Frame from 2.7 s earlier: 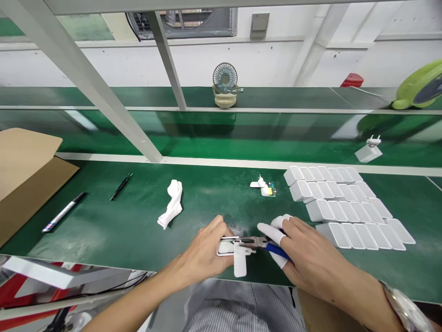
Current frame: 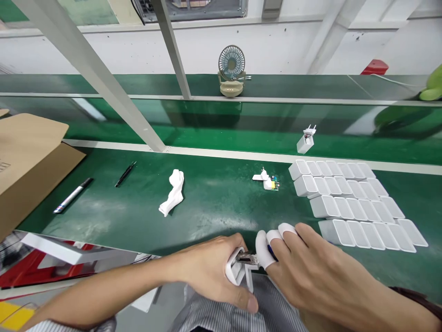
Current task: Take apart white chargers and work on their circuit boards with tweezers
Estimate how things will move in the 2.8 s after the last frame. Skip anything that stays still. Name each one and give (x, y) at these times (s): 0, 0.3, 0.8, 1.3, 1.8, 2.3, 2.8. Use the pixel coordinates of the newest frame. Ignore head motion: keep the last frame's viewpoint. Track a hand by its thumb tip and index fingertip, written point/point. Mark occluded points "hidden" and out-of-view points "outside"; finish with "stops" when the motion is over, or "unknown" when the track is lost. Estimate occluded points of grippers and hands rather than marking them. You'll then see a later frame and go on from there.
blue-handled pliers: (254, 261) (256, 266) (262, 265) (261, 269) stops
circuit board with white plug: (246, 267) (247, 273) (245, 274) (248, 276) stops
right hand: (275, 260)/(278, 262) (282, 269)/(282, 267) (294, 268)/(285, 262) (287, 273)/(286, 271) (286, 273)/(287, 271) (283, 273)/(289, 273) (283, 273)/(283, 269)

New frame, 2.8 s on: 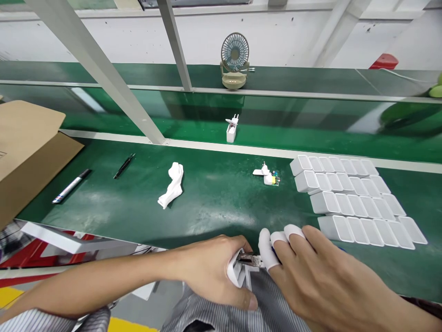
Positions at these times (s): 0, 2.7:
white charger shell: (235, 268) (211, 254)
circuit board with white plug: (247, 269) (231, 248)
left hand: (256, 316)/(250, 264) (205, 294)/(237, 220)

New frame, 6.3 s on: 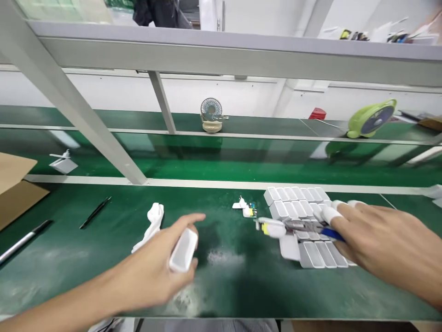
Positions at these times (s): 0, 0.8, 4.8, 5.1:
blue-handled pliers: (312, 227) (263, 257) hidden hidden
white charger shell: (183, 250) (197, 235) stops
circuit board with white plug: (278, 235) (231, 267) stops
right hand: (336, 225)/(342, 237) (281, 266)/(273, 267) (294, 301)/(279, 279) (257, 267)/(244, 252)

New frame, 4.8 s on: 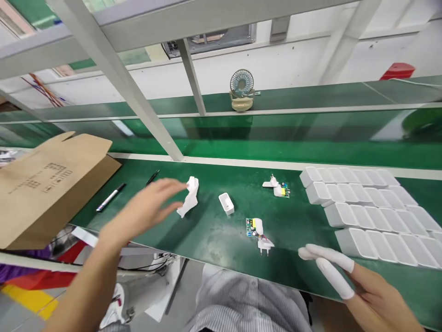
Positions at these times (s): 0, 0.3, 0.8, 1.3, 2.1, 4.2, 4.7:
white fabric glove: (189, 197) (187, 188) (182, 182) (169, 194) (206, 213) (203, 219) (209, 228)
right hand: (325, 273)/(309, 251) (285, 235)/(272, 221) (216, 198)/(213, 189) (230, 192)/(227, 180) (216, 200)/(220, 203) (216, 237)/(212, 230) (225, 232)/(215, 227)

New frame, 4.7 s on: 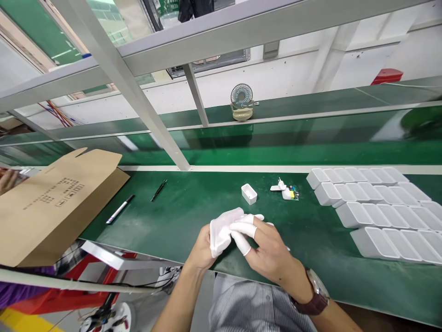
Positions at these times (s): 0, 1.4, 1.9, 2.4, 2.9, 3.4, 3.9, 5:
white fabric glove: (225, 230) (224, 223) (221, 226) (233, 252) (233, 244) (210, 222) (207, 221) (205, 221)
left hand: (230, 239)/(234, 219) (220, 206)/(231, 202) (213, 207)/(234, 198) (226, 266)/(226, 236) (256, 235)/(261, 215) (228, 225)/(223, 206) (193, 194)/(221, 180) (179, 200)/(207, 170)
right hand: (240, 233)/(231, 228) (226, 260)/(223, 262) (226, 259)/(222, 261) (263, 220)/(253, 211) (263, 223)/(257, 212) (225, 257)/(219, 254) (211, 263)/(216, 249) (230, 259)/(219, 256)

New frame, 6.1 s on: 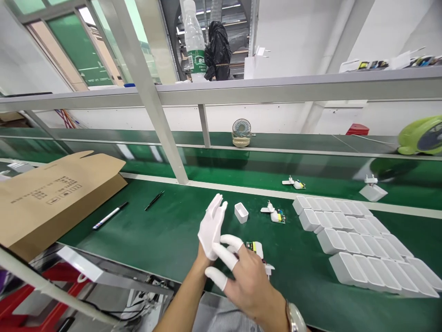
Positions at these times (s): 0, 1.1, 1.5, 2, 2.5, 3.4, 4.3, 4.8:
white fabric glove: (212, 227) (196, 227) (196, 216) (197, 198) (201, 201) (208, 220) (207, 240) (208, 239)
circuit board with white plug: (294, 184) (294, 184) (294, 184) (245, 175) (245, 179) (274, 201) stops
right hand: (221, 261)/(218, 240) (218, 256)/(220, 255) (213, 257)/(217, 251) (249, 183)/(251, 177) (250, 182)/(253, 177) (236, 215)/(234, 198) (237, 227)/(224, 224) (229, 242)/(221, 237)

